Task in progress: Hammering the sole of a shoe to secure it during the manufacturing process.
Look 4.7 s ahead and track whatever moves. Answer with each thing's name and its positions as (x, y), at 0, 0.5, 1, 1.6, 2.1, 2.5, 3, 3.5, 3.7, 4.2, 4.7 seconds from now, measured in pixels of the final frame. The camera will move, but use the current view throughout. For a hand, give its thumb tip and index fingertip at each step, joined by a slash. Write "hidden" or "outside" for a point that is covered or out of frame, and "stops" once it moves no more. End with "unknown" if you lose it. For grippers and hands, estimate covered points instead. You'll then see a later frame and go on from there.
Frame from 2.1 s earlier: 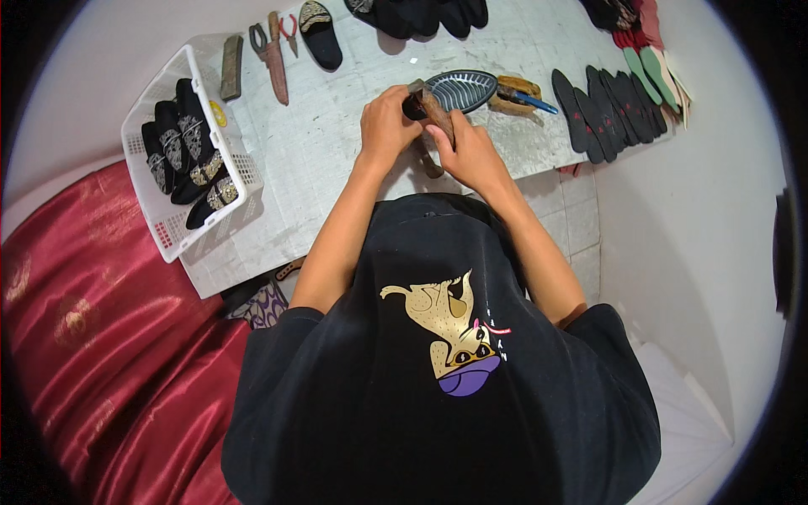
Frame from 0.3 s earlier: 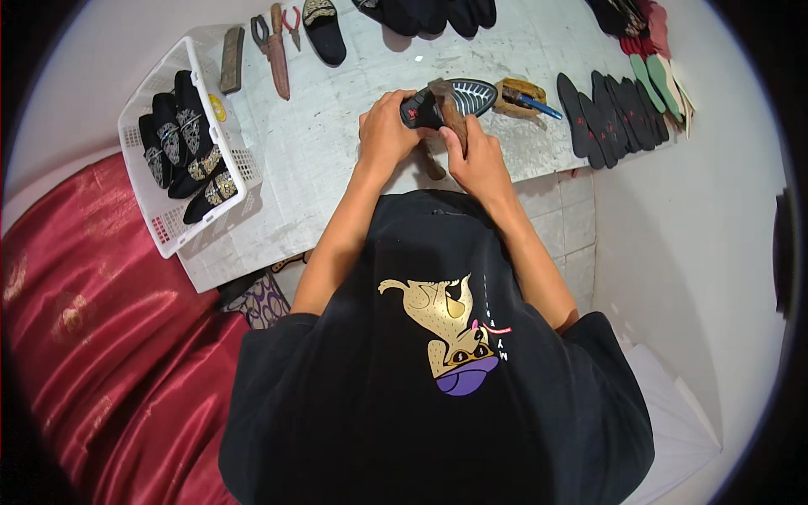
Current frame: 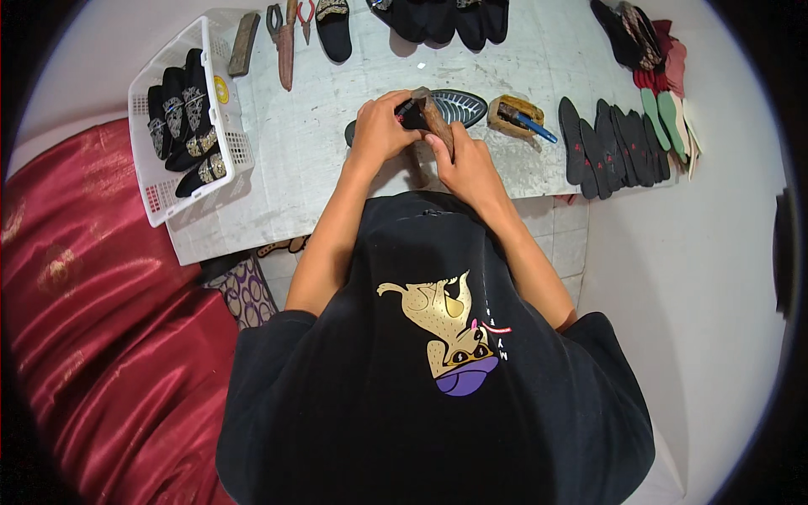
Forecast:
wooden-handled hammer: (437, 121) (444, 134) (451, 147) (444, 147) (439, 142) (441, 136) (434, 118) (440, 119) (444, 116) (456, 120) (464, 130)
left hand: (424, 134)/(417, 98) (418, 136)/(405, 93) (422, 135)/(404, 92) (418, 137)/(397, 93) (421, 135)/(402, 89) (422, 131)/(409, 90) (419, 130)/(407, 93) (426, 136)/(414, 91) (432, 130)/(421, 88) (441, 132)/(423, 93) (443, 132)/(428, 95)

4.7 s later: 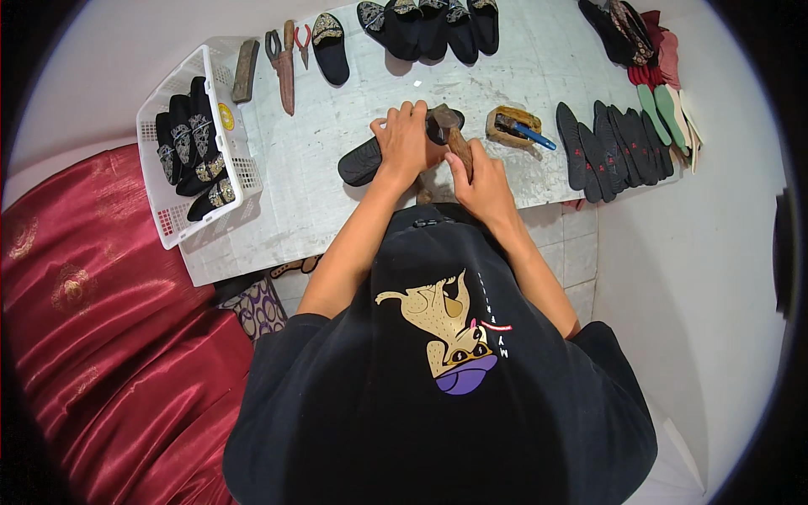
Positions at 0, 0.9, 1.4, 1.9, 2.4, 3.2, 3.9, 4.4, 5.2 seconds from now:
black shoe with ribbed sole: (399, 144) (396, 147) (395, 145) (410, 137) (397, 146) (407, 145) (411, 145) stops
wooden-handled hammer: (460, 145) (467, 143) (475, 143) (481, 143) (462, 151) (441, 152) (438, 137) (474, 150) (452, 173)
left hand: (442, 149)/(424, 114) (447, 143)/(433, 106) (445, 143)/(432, 109) (425, 155)/(449, 106) (428, 145)/(449, 104) (432, 147)/(447, 102) (435, 147)/(443, 115) (435, 144)/(439, 114) (425, 147)/(420, 111)
right hand: (449, 155)/(462, 158) (460, 158)/(472, 163) (466, 157)/(478, 162) (468, 154)/(478, 162) (449, 160)/(462, 169) (426, 157)/(440, 168) (426, 145)/(441, 154) (455, 158)/(465, 169) (437, 181)/(451, 190)

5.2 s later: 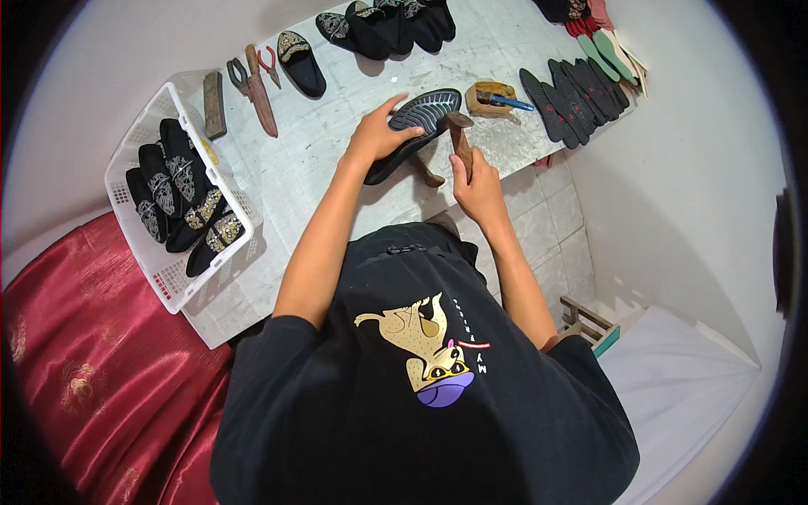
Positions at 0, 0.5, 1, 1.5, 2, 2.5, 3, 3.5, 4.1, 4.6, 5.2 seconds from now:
black shoe with ribbed sole: (413, 135) (412, 134) (412, 129) (414, 127) (415, 124) (421, 122) (424, 116) (437, 112) stops
wooden-handled hammer: (462, 148) (456, 153) (459, 141) (464, 137) (461, 141) (461, 140) (457, 135) (442, 138) (441, 137) (440, 157) (431, 135)
left hand: (425, 134)/(407, 103) (424, 131)/(405, 115) (429, 130)/(408, 113) (421, 147)/(401, 108) (424, 143)/(405, 109) (410, 161)/(388, 123) (410, 155)/(385, 125) (418, 146)/(397, 113) stops
right hand: (451, 159)/(464, 164) (446, 163)/(460, 168) (453, 153)/(466, 158) (455, 147)/(469, 154) (452, 152)/(466, 158) (453, 151)/(467, 157) (451, 149)/(466, 155) (435, 154)/(450, 155) (435, 153)/(452, 155) (427, 168)/(442, 167) (427, 146)/(441, 150)

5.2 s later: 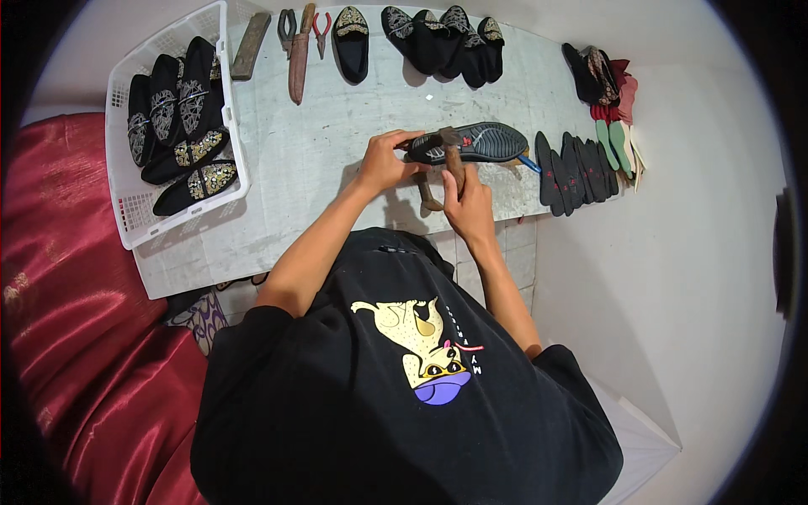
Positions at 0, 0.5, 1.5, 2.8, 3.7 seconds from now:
black shoe with ribbed sole: (467, 143) (448, 144) (439, 136) (415, 145) (413, 148)
wooden-handled hammer: (454, 163) (487, 158) (475, 166) (493, 150) (485, 137)
left hand: (429, 168)/(423, 132) (409, 173)/(404, 134) (428, 143)/(433, 121) (440, 153)/(427, 116) (437, 155)/(425, 120)
right hand: (448, 171)/(457, 180) (472, 164)/(478, 174) (471, 174)/(478, 176) (489, 163)/(489, 160) (485, 151)/(485, 151)

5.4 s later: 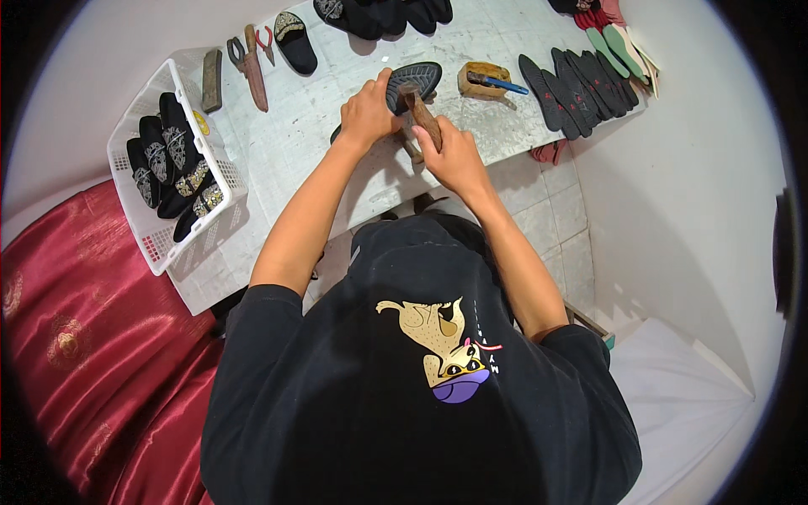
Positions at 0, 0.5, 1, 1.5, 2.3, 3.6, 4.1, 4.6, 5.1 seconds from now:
black shoe with ribbed sole: (389, 98) (388, 100) (389, 103) (401, 91) (409, 86) (429, 73) stops
wooden-handled hammer: (424, 119) (429, 121) (425, 121) (436, 108) (440, 96) (435, 94) (442, 93) (438, 96) (422, 109)
left hand: (402, 115)/(386, 71) (406, 118)/(392, 66) (384, 129)/(382, 72) (391, 120)/(401, 60) (383, 122)/(398, 62) (421, 102)/(397, 76) (414, 111)/(388, 79) stops
right hand: (417, 130)/(433, 135) (421, 134)/(436, 140) (417, 132)/(435, 137) (427, 117)/(441, 122) (433, 109)/(442, 110) (435, 110)/(448, 112) (437, 105)/(449, 107) (430, 110)/(445, 110) (422, 121)/(434, 120)

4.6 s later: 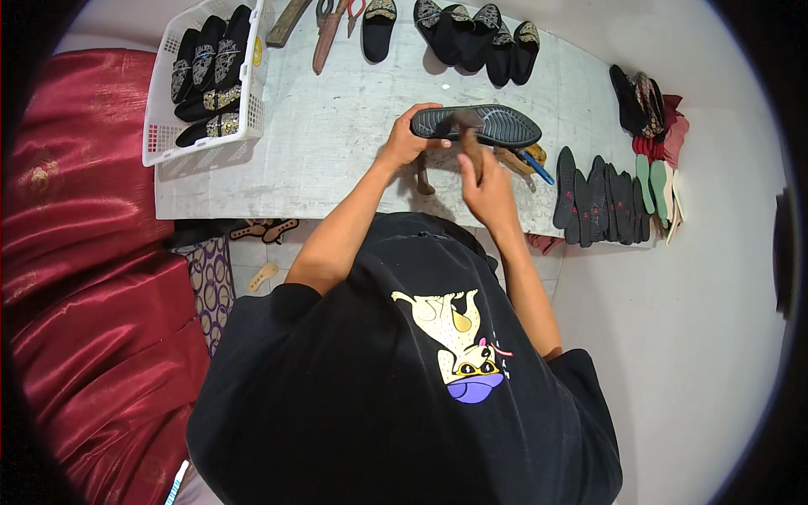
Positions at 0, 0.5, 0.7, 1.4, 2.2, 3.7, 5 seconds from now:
black shoe with ribbed sole: (475, 125) (472, 123) (475, 124) (472, 123) (471, 121) (459, 119) (451, 120)
wooden-handled hammer: (471, 146) (451, 151) (452, 149) (443, 138) (456, 149) (456, 144) (477, 143)
left hand: (449, 146)/(441, 109) (444, 146)/(439, 109) (443, 147)/(440, 110) (437, 143)/(437, 107) (441, 143)/(436, 109) (442, 135)/(436, 116) (431, 140)/(427, 119)
right hand: (457, 156)/(470, 162) (444, 161)/(456, 165) (443, 159)/(454, 165) (433, 150)/(446, 154) (446, 157)/(458, 160) (446, 149)/(456, 159) (470, 154)/(479, 154)

